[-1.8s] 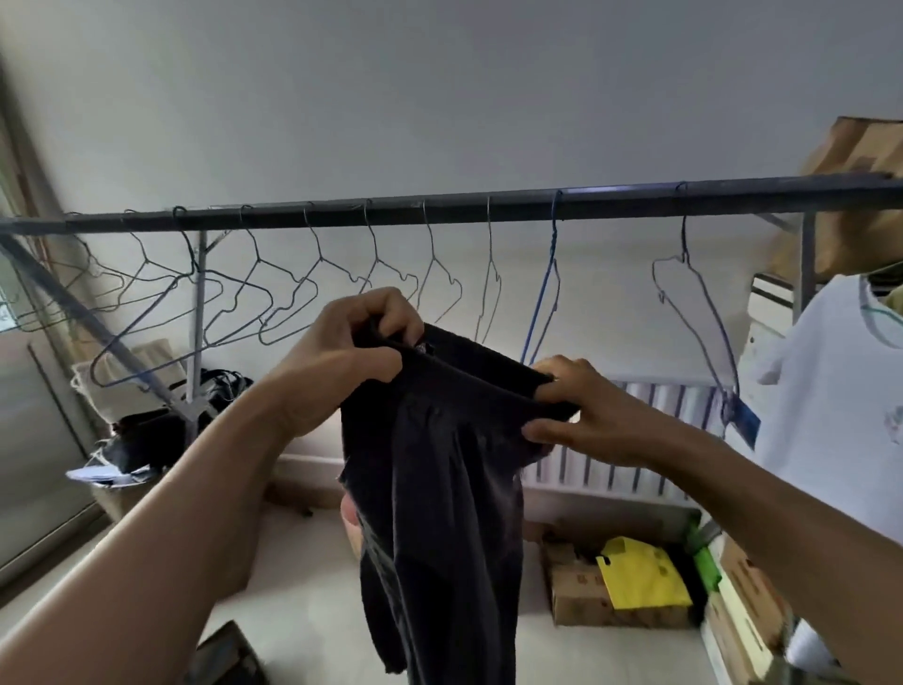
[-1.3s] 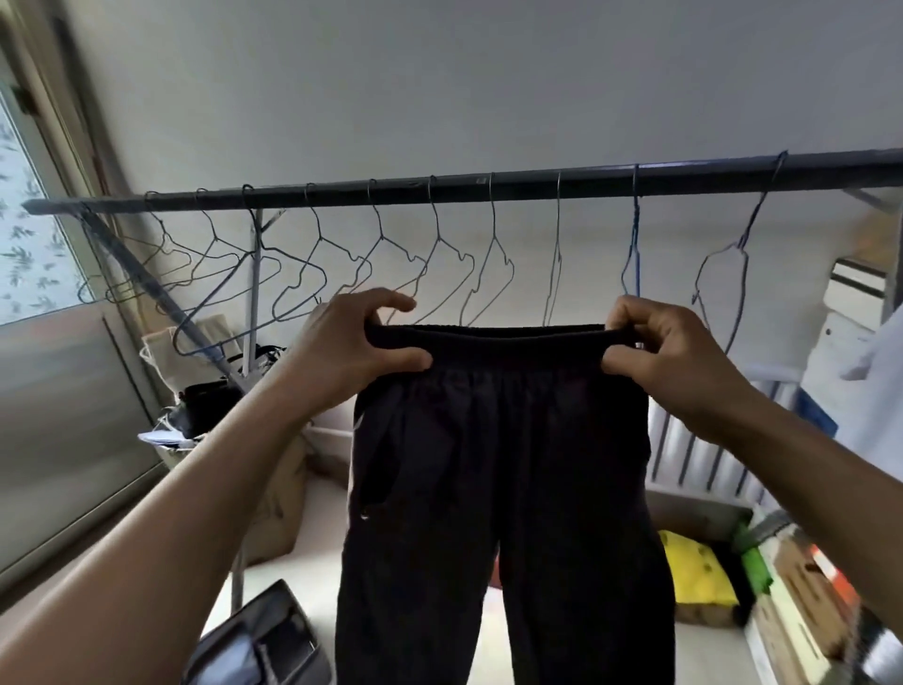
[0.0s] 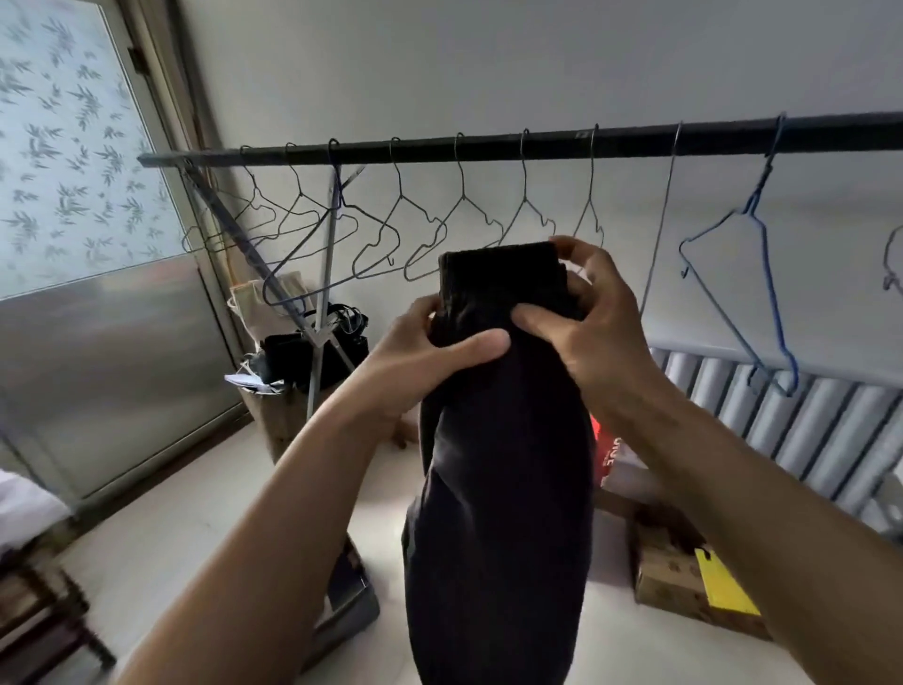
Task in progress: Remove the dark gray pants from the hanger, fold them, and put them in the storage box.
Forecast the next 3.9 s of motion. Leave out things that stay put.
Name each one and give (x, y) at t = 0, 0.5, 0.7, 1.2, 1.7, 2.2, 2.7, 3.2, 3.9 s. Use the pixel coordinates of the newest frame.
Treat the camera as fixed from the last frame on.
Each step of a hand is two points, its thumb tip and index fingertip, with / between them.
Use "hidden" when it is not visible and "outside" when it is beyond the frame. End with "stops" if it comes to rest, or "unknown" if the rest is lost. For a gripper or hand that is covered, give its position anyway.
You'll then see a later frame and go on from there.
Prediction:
dark gray pants: (501, 473) (417, 438) (417, 433) (366, 509) (367, 504) (366, 511) (355, 495) (351, 492) (307, 484)
left hand: (514, 338)/(475, 303) (402, 268)/(402, 270) (381, 401)/(400, 392) (331, 399)/(344, 393) (287, 404)/(276, 354) (281, 420)/(286, 350) (262, 377)/(259, 381) (210, 459)/(276, 424) (241, 408)/(262, 402)
right hand: (512, 310)/(545, 240) (461, 357)/(452, 331) (460, 317)/(450, 301) (420, 413)/(408, 390) (419, 378)/(420, 348) (437, 390)/(418, 345) (415, 357)/(416, 358) (405, 277)/(392, 288) (358, 379)/(343, 390)

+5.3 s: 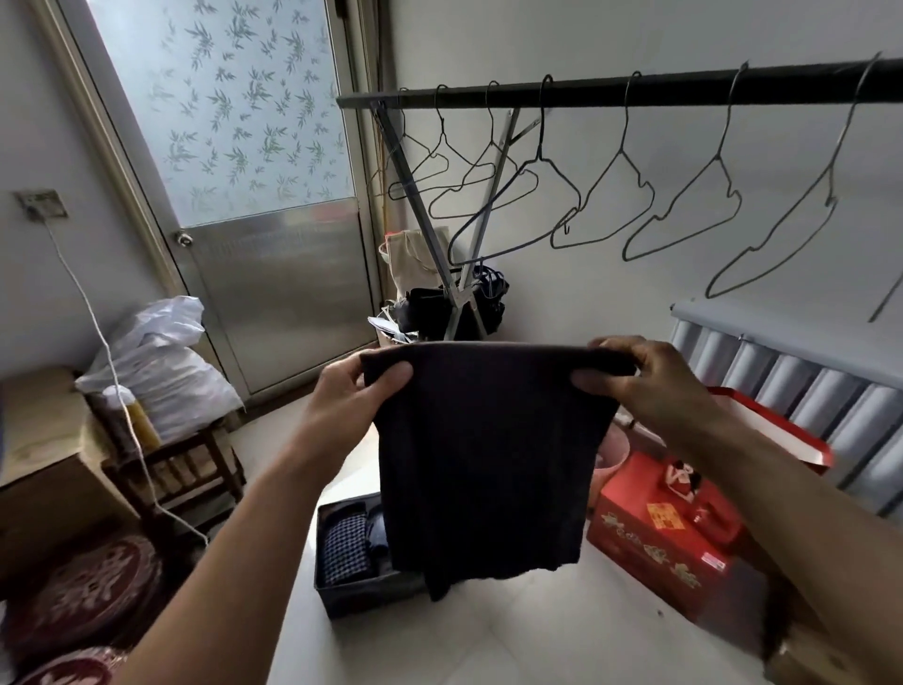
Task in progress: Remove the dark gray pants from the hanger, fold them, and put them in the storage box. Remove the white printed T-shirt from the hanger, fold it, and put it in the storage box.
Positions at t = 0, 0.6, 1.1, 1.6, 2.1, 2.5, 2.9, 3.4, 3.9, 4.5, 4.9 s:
dark gray pants: (487, 459) (468, 442) (355, 382) (334, 366) (346, 425) (367, 487) (380, 510) (379, 515) (416, 585) stops
left hand: (409, 367)/(413, 362) (412, 417)/(416, 416) (313, 365)/(321, 362) (294, 366)/(287, 360) (333, 421)/(317, 418) (349, 491)/(340, 482) (355, 520)/(354, 507) (367, 519)/(358, 517) (359, 472)/(361, 474) (379, 418)/(387, 417) (477, 443)/(488, 445)
right hand: (573, 373)/(573, 364) (510, 329)/(500, 346) (367, 357)/(380, 365) (350, 345)/(360, 349) (355, 422)/(367, 415) (378, 481)/(386, 479) (397, 506)/(402, 503) (398, 518)/(413, 503) (365, 472)/(365, 469) (390, 417)/(386, 415) (485, 440)/(477, 434)

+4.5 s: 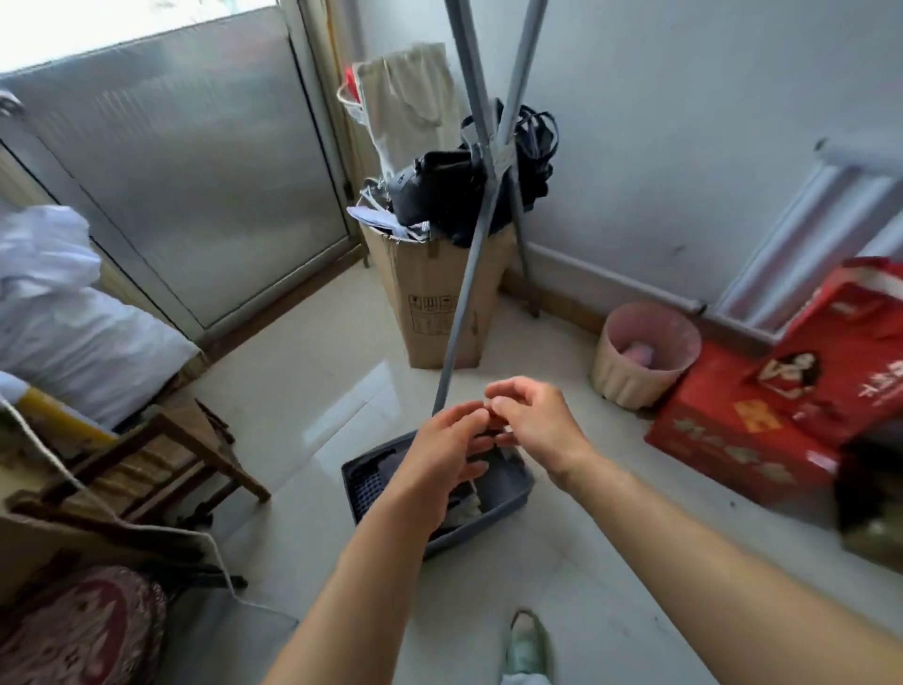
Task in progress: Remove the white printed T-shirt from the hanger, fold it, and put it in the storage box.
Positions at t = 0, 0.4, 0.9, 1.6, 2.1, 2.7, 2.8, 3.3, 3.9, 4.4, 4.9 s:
left hand: (484, 410)/(496, 404) (823, 506)/(837, 500) unknown
right hand: (495, 400)/(483, 394) (823, 488)/(788, 470) outside unknown

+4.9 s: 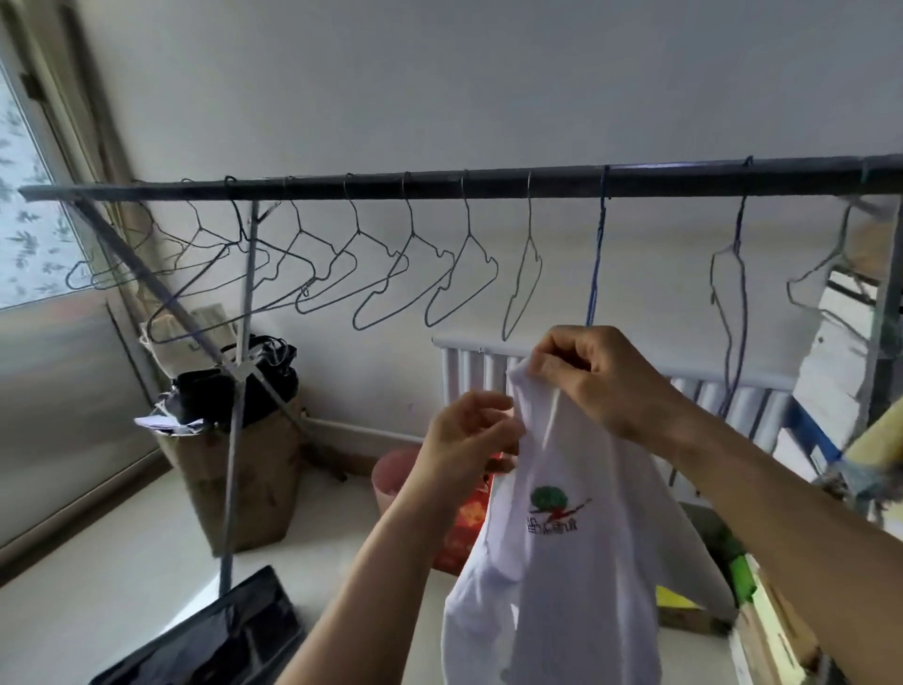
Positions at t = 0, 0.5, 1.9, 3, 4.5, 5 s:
white printed T-shirt: (571, 544) (504, 489) (429, 556) (402, 539) (393, 510) (410, 509)
left hand: (523, 425)/(521, 414) (355, 438)/(351, 439) (376, 380)/(403, 407) (419, 407)/(411, 369) (398, 292)/(388, 326) (346, 436)/(359, 411)
right hand: (531, 359)/(525, 377) (527, 332)/(524, 352) (384, 380)/(394, 396) (396, 386)/(393, 398) (364, 439)/(376, 437) (387, 385)/(382, 390)

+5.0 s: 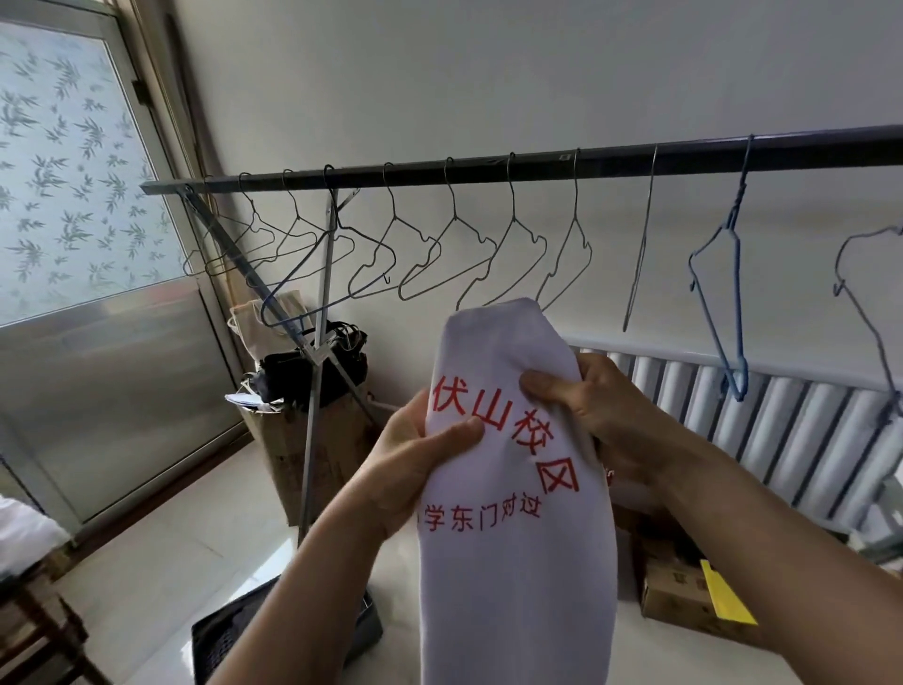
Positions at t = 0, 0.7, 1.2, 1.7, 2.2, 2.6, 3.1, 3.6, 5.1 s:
white printed T-shirt: (515, 501) (518, 525) (510, 504) (514, 492) (508, 454) (415, 502) (246, 489) (182, 509) (244, 639)
left hand: (487, 426)/(483, 400) (455, 449)/(468, 410) (450, 389)/(471, 410) (468, 411)/(480, 424) (452, 458)/(484, 489) (364, 491)/(400, 478) (181, 453)/(208, 441) (88, 451)/(144, 456) (198, 636)/(208, 611)
right hand: (521, 375)/(510, 380) (528, 440)/(517, 423) (537, 357)/(519, 363) (584, 431)/(534, 413) (541, 412)/(516, 421) (451, 471)/(411, 484) (309, 481)/(309, 465) (148, 445)/(153, 472) (242, 603)/(243, 599)

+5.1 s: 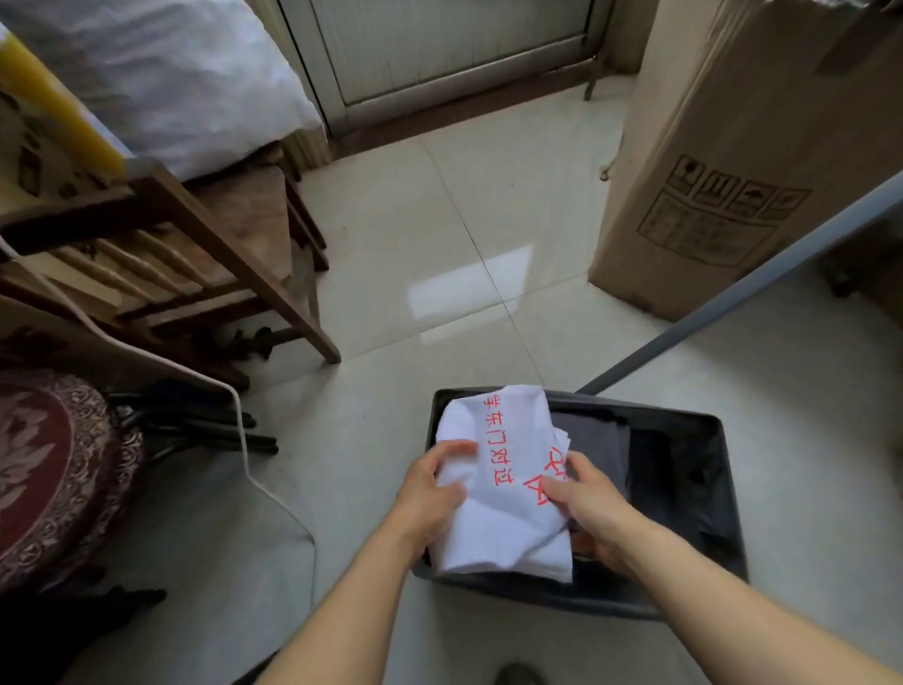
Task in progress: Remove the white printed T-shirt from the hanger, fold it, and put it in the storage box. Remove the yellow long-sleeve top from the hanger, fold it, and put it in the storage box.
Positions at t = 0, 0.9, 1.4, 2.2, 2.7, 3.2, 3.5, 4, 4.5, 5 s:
white printed T-shirt: (502, 483) (467, 453) (467, 453) hidden hidden hidden hidden hidden hidden hidden
left hand: (451, 497)/(478, 453) (551, 571)/(556, 513) unknown
right hand: (541, 485)/(540, 465) (571, 561)/(560, 505) unknown

